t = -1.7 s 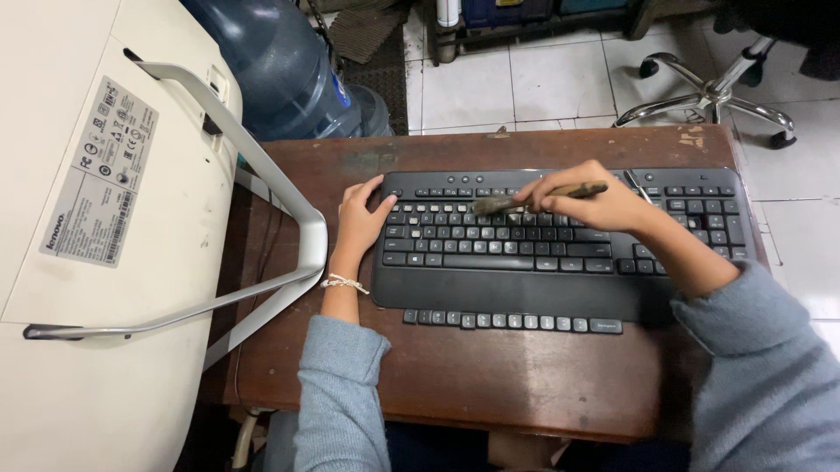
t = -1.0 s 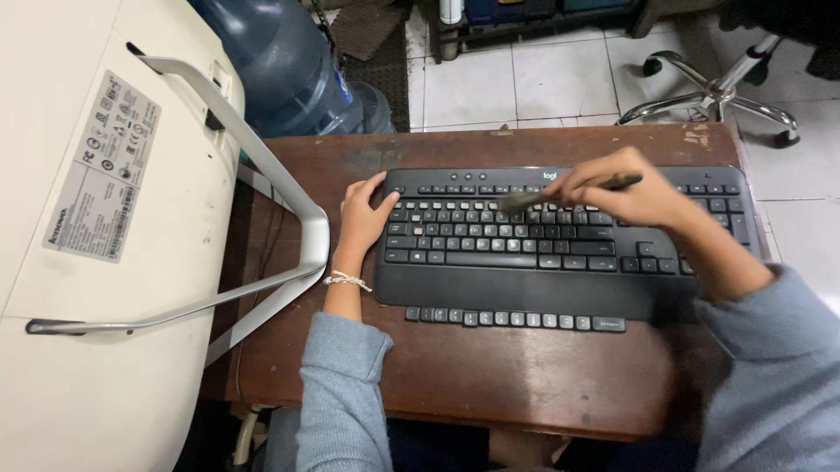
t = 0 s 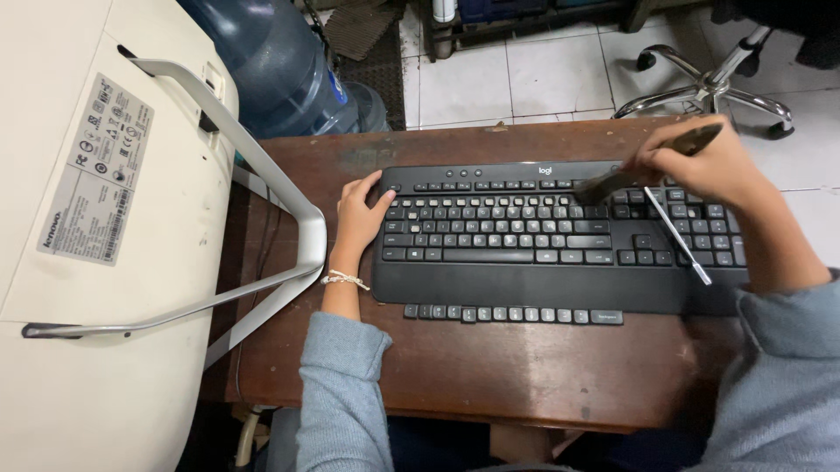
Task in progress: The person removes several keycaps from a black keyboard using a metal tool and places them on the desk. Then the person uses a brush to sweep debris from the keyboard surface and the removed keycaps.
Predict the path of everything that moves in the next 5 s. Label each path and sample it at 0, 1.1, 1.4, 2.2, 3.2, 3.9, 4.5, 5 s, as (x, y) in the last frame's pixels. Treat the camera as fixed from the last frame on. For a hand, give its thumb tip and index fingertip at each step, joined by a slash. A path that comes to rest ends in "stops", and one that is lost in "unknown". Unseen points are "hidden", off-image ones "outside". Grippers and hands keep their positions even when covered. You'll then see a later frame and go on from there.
wooden-handled paintbrush: (646, 164) (622, 195) (623, 195) (623, 194) (620, 195) (554, 193) (480, 190) (504, 177)
left hand: (390, 194)/(381, 173) (389, 195)/(379, 172) (389, 194)/(379, 172) (390, 194)/(379, 172) (391, 194)/(380, 172) (390, 194)/(380, 172) (376, 192)/(379, 172) (373, 193)/(379, 173)
right hand: (647, 157)/(640, 172) (612, 187)/(636, 206) (614, 183)/(628, 207) (615, 182)/(635, 205) (610, 190)/(625, 208) (543, 193)/(535, 206) (470, 203)/(477, 203) (490, 183)/(496, 181)

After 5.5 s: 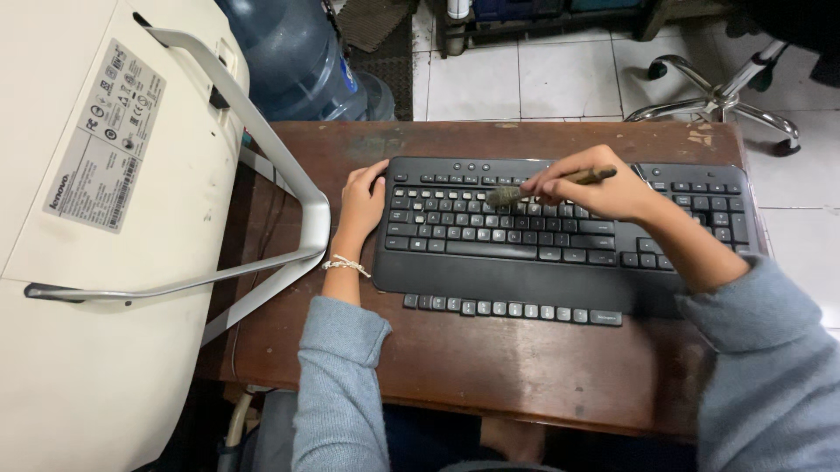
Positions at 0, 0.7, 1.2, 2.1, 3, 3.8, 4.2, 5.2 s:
wooden-handled paintbrush: (551, 185) (634, 180) (584, 197) (645, 173) (597, 186) (559, 176) (435, 188) (573, 163)
left hand: (380, 179)/(387, 161) (381, 180)/(388, 162) (381, 180)/(387, 161) (396, 184)/(389, 162) (397, 184)/(388, 162) (383, 180)/(387, 161) stops
right hand: (546, 186)/(537, 197) (624, 176)/(608, 184) (577, 199)/(564, 206) (648, 164)/(629, 180) (583, 186)/(575, 195) (546, 178)/(546, 180) (429, 195)/(422, 194) (570, 159)/(583, 182)

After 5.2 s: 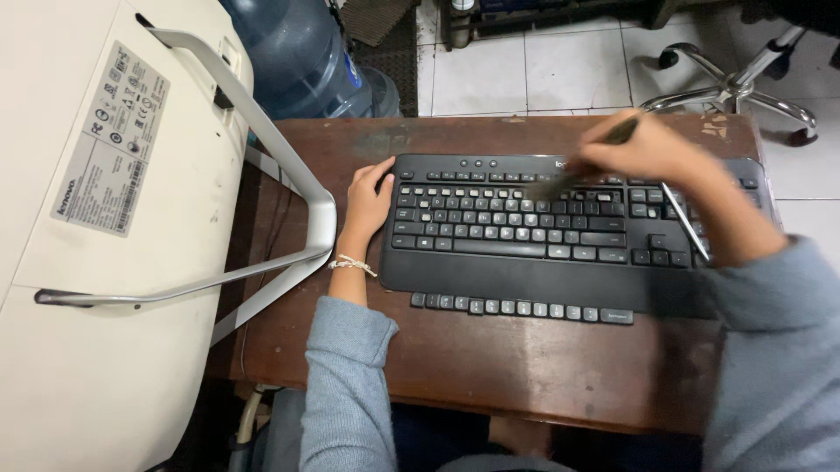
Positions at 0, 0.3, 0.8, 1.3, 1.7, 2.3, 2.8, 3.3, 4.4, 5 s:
wooden-handled paintbrush: (583, 160) (659, 149) (643, 154) (497, 169) (448, 174) (584, 156) (642, 101) (785, 99) (537, 168) (631, 148)
right hand: (580, 156)/(593, 179) (658, 142)/(637, 155) (622, 155)/(638, 172) (482, 176)/(479, 174) (440, 169)/(437, 176) (580, 152)/(576, 173) (636, 91)/(621, 40) outside/(812, 93) (525, 163)/(520, 166) (609, 138)/(619, 151)

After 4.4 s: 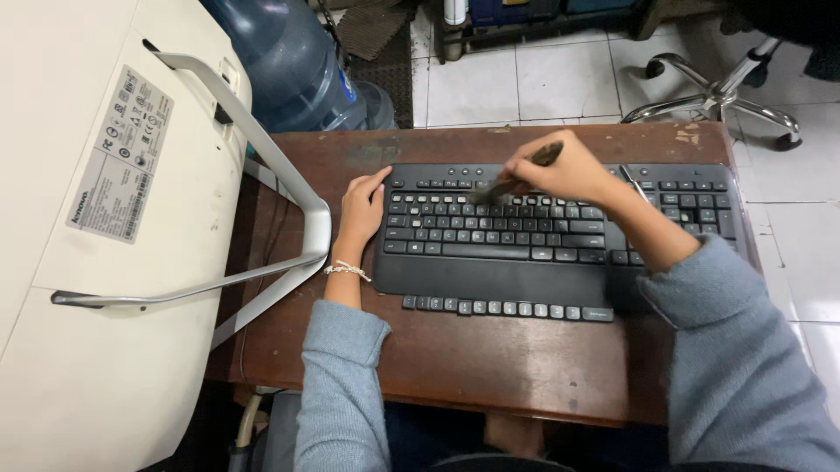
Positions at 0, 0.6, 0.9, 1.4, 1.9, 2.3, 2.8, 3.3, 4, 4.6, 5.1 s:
wooden-handled paintbrush: (517, 174) (603, 155) (577, 159) (533, 174) (597, 151) (468, 179) (571, 153) (408, 189) (426, 184) (434, 178) (547, 155)
right hand: (505, 170)/(501, 172) (583, 146)/(593, 158) (553, 160)/(571, 170) (525, 175)/(516, 180) (585, 137)/(590, 152) (459, 175)/(452, 178) (550, 148)/(559, 163) (399, 191)/(395, 189) (409, 178)/(417, 192) (425, 176)/(425, 182) (549, 150)/(538, 169)

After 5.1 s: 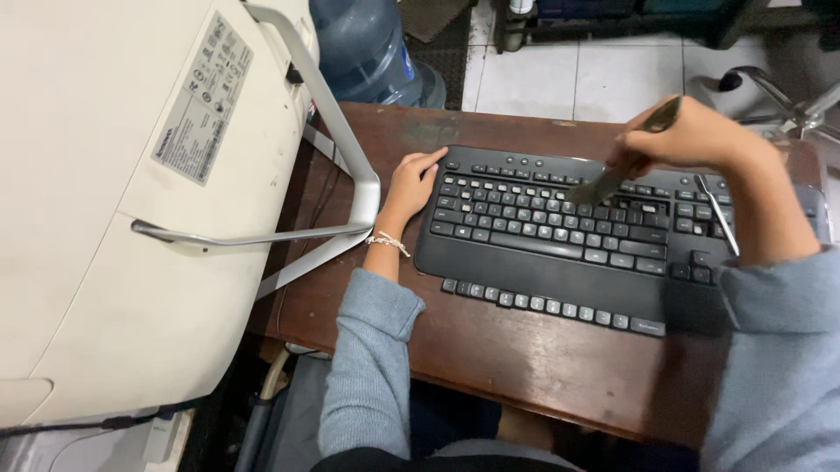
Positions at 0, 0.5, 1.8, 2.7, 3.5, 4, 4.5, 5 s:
wooden-handled paintbrush: (626, 152) (731, 157) (517, 174) outside outside (728, 292) (729, 259) (740, 246)
wide black backspace keycap: (647, 326) (647, 326) (647, 326) (647, 326) (671, 298) (596, 222) (599, 211) (603, 212)
left hand: (433, 167)/(446, 149) (433, 168)/(447, 150) (434, 167)/(447, 146) (657, 346)/(680, 288) (684, 315)/(684, 294) (619, 244)/(613, 216) (609, 227)/(602, 209) (608, 227)/(603, 211)
right hand: (629, 146)/(613, 166) (728, 149)/(713, 167) (510, 185)/(503, 187) outside outside (722, 316)/(708, 307) (721, 261)/(703, 262) (730, 241)/(709, 244)

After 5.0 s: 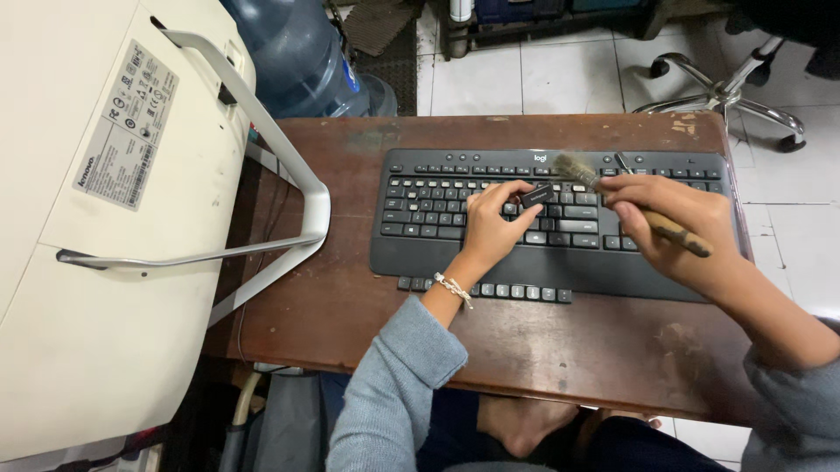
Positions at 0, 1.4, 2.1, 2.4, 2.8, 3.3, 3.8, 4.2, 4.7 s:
wooden-handled paintbrush: (630, 206) (617, 223) (644, 221) (634, 214) (646, 212) (648, 216) (620, 241) (615, 230) (618, 226)
left hand: (537, 208)/(531, 193) (528, 200)/(531, 176) (524, 197)/(534, 180) (536, 203)/(545, 184) (534, 206)/(540, 181) (523, 198)/(535, 189) (540, 218)/(541, 190) stops
right hand: (620, 202)/(607, 207) (622, 220)/(594, 210) (647, 216)/(623, 208) (639, 211)/(615, 207) (664, 203)/(629, 205) (661, 207)/(632, 207) (563, 238)/(566, 217) (569, 235)/(556, 226) (574, 234)/(557, 220)

